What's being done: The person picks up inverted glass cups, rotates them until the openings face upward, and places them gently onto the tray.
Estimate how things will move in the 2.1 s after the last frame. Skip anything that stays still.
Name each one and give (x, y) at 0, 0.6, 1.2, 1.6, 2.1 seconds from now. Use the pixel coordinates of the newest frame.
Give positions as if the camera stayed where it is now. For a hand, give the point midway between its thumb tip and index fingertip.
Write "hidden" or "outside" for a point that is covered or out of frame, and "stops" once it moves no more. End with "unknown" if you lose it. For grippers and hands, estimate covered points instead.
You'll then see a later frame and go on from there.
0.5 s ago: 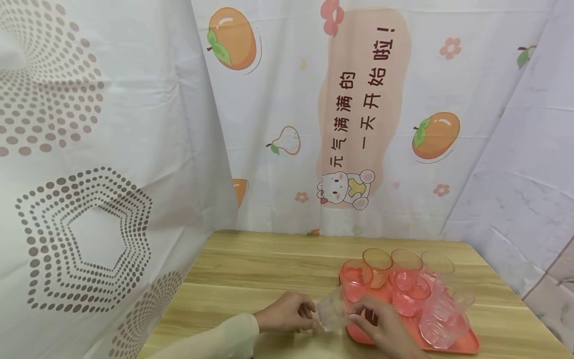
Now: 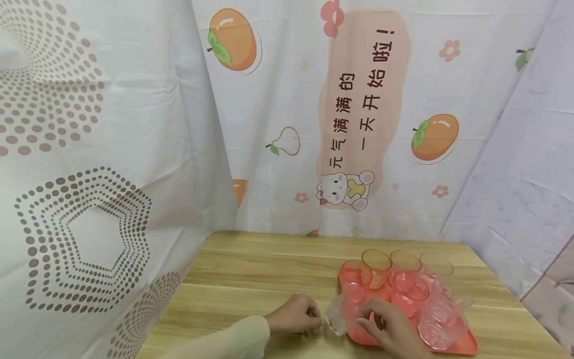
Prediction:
clear glass cup: (343, 312) (359, 312) (373, 312) (376, 309) (379, 306)
left hand: (321, 330) (335, 334) (344, 337) stops
right hand: (356, 324) (369, 325) (380, 324) stops

